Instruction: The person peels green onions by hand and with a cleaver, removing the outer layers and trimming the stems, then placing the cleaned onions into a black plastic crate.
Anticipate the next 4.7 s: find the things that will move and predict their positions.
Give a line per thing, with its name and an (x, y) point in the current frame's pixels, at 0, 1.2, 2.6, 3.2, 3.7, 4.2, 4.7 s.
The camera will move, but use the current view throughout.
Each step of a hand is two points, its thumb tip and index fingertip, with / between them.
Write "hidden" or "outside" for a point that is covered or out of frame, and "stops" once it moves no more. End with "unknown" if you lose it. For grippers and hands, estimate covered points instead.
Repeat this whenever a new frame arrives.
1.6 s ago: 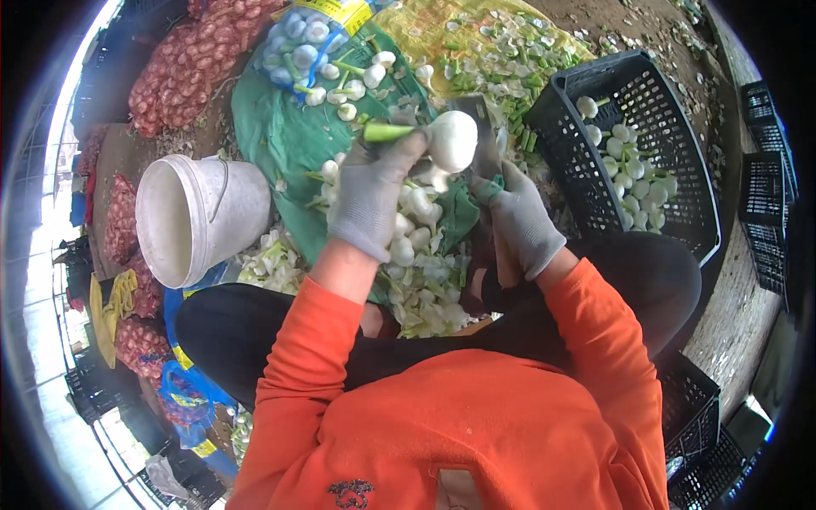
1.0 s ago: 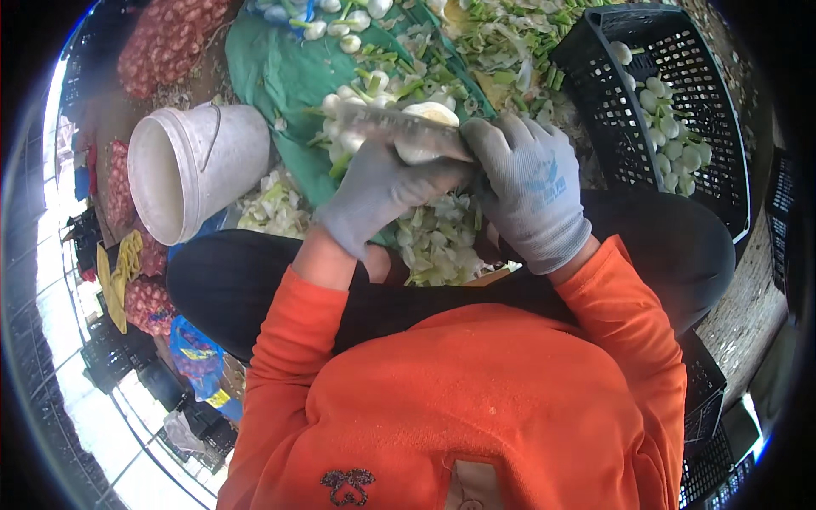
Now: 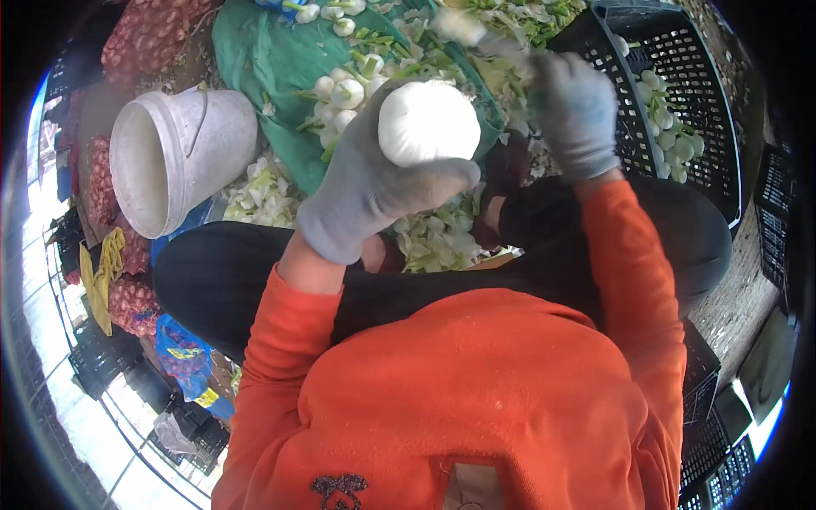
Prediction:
metal cleaver: (500, 48) (584, 33) (510, 45) (418, 119) (524, 19) (554, 50) (541, 39)
white bulb with green stem: hidden hidden (432, 62) (447, 83) (429, 75) hidden hidden
left hand: (462, 179)/(441, 101) outside (457, 85)/(439, 58) (437, 121)/(449, 87) (439, 109)/(438, 87) (344, 47)/(326, 46) (330, 19)/(330, 24)
right hand: (539, 77)/(535, 59) (572, 65)/(572, 76) (528, 99)/(530, 75) (496, 129)/(492, 96) (551, 66)/(554, 50) (548, 91)/(547, 80) (533, 72)/(535, 69)

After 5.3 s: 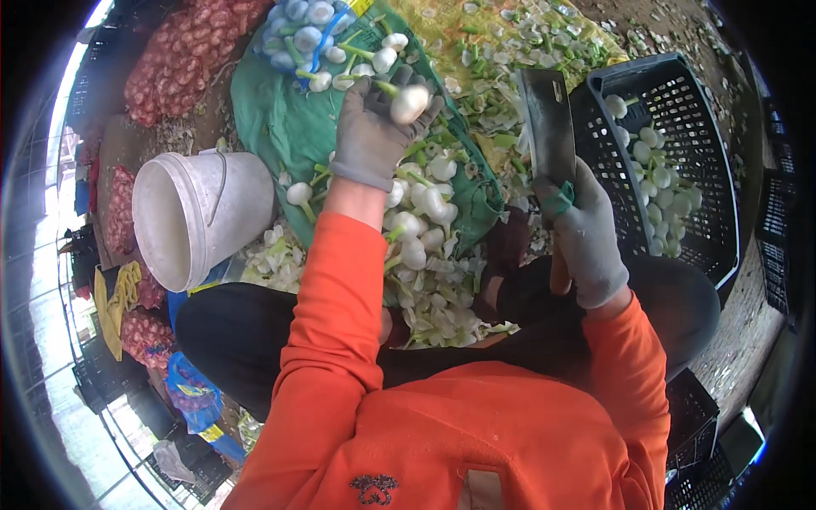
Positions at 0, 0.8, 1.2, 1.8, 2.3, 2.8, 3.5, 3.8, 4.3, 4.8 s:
metal cleaver: (549, 127) (499, 102) (516, 106) (524, 123) (414, 202) (413, 217) (509, 132) (546, 123) (561, 127) (556, 0)
small white bulb with green stem: (409, 103) hidden hidden (496, 113) (439, 180) (439, 192) (403, 186) (361, 191) (357, 211) hidden
left hand: (364, 73)/(391, 64) (450, 113)/(426, 108) (494, 100)/(470, 91) (459, 131)/(470, 113) (460, 218)/(461, 190) (450, 230)/(460, 204) (431, 208)/(409, 163) (379, 199)/(352, 170) (365, 224)/(346, 196) (336, 111)/(313, 95)
right hand: (543, 179)/(540, 158) (533, 166)/(539, 151) (535, 168)/(544, 157) (520, 175)/(529, 153) (486, 223)/(491, 208) (482, 228)/(481, 200) (524, 189)/(523, 160) (535, 169)/(536, 149) (556, 161)/(550, 154) (582, 57)/(580, 34)

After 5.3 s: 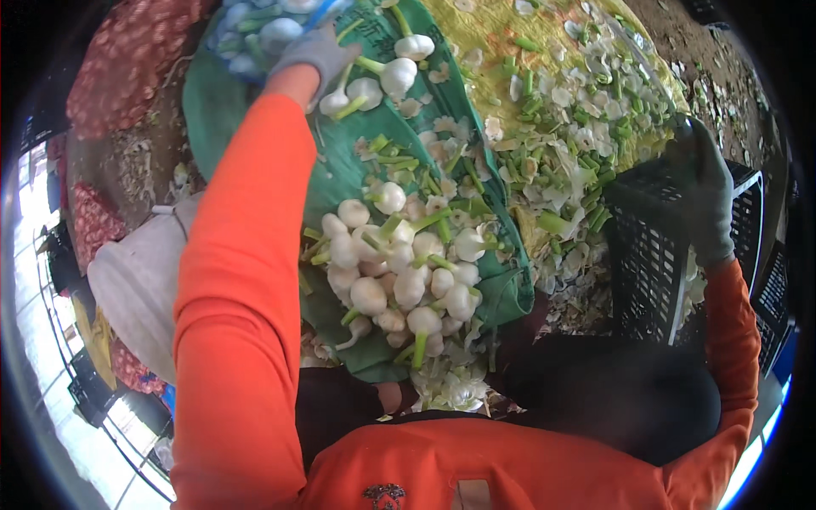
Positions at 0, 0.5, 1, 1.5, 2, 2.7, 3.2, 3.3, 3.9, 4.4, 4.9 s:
metal cleaver: (644, 66) (657, 77) (650, 71) (661, 75) (638, 63) outside (558, 332) (551, 337) (423, 445) (427, 437) (588, 332)
white bulb with green stem: (304, 101) (304, 101) (304, 101) (323, 95) (296, 244) outside outside (531, 486) (453, 455) (453, 466) outside
wide white bulb with long green stem: (398, 76) (406, 92) (442, 133) stops
white bulb with green stem: (365, 93) (375, 104) (375, 123) (375, 144) stops
white bulb with green stem: (334, 103) (341, 142) (348, 153) (355, 165) stops
white bulb with green stem: (413, 47) (413, 47) (422, 45) (347, 123) stops
left hand: (359, 41)/(333, 22) (391, 85)/(361, 82) (421, 53)/(414, 32) (328, 97)/(321, 76) (306, 214)/(311, 161) outside (422, 488)/(422, 464) (463, 433)/(468, 405) (458, 400)/(444, 383) (461, 425)/(449, 392) (495, 499)/(469, 435)
right hand: (676, 146)/(680, 118) (682, 151)/(688, 121) (680, 152)/(686, 119) (679, 141)/(687, 116) (667, 124)/(673, 99) outside (544, 387)/(544, 344) (547, 386)/(553, 357) (504, 433)/(503, 437) (510, 423)/(506, 424) (612, 351)/(627, 354)

